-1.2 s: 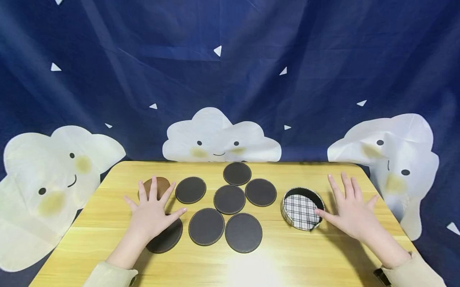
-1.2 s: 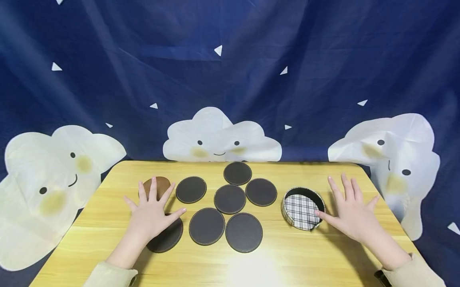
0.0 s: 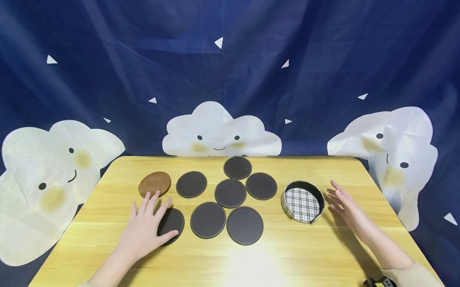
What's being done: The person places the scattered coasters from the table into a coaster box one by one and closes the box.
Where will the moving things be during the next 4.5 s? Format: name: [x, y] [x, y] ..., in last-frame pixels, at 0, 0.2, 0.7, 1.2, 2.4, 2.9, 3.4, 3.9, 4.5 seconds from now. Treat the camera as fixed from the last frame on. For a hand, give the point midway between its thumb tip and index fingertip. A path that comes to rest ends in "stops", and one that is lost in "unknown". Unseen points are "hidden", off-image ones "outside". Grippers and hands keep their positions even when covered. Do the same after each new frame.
black round coaster: [167, 226] [167, 226] [167, 226] [167, 225] [182, 216] [206, 207] [224, 197] [250, 191] [284, 191]
left hand: [173, 216] [174, 222] [178, 225] [177, 226] [189, 218] [213, 208] [232, 199] [258, 194] [292, 196]

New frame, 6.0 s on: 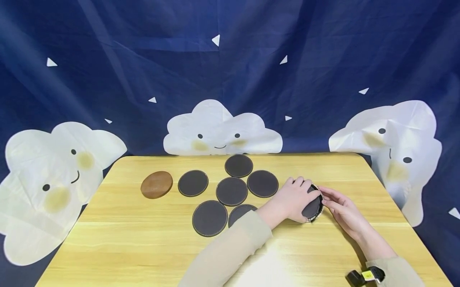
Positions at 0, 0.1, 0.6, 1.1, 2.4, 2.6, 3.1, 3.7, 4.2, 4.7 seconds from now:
left hand: [315, 208] [315, 208] [314, 205] [300, 200] [225, 180] [218, 179] [207, 180] [205, 180] stops

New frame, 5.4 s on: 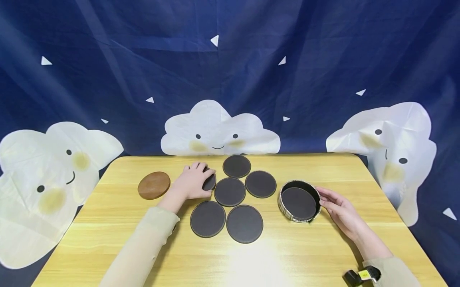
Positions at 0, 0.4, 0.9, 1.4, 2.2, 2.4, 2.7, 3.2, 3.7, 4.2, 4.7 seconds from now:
black round coaster: [201, 180] [218, 180] [240, 182] [266, 184] [294, 194] [298, 196] [299, 198] [302, 200] [301, 203] stops
left hand: [212, 183] [228, 182] [251, 187] [276, 190] [305, 200] [309, 202] [310, 204] [314, 206] [313, 208] [313, 208] [309, 204]

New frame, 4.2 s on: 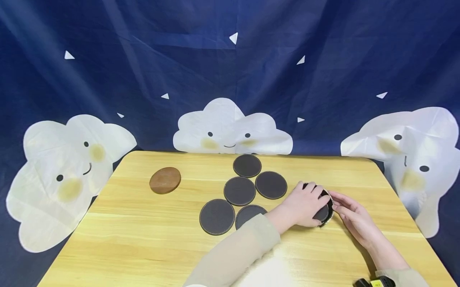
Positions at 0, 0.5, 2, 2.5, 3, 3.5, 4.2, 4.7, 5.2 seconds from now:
left hand: [325, 212] [321, 207] [266, 201] [245, 210] [233, 220] [232, 221] [228, 226] stops

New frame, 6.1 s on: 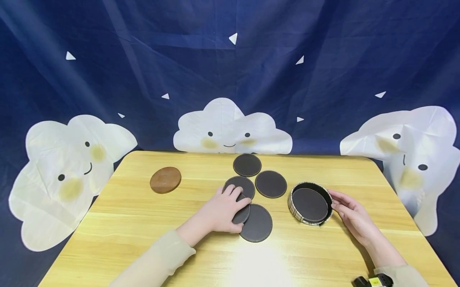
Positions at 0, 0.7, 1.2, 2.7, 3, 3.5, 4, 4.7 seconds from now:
black round coaster: [234, 209] [257, 198] [276, 194] [313, 202] [314, 203] [314, 204] [313, 205] [311, 204]
left hand: [245, 214] [268, 204] [288, 201] [325, 211] [328, 213] [328, 213] [328, 214] [319, 207]

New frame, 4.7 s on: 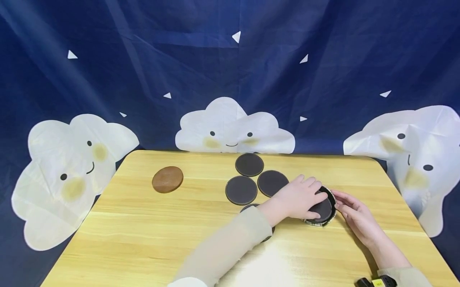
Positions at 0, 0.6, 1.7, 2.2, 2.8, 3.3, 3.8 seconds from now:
left hand: [322, 208] [304, 203] [275, 227] [271, 232] stops

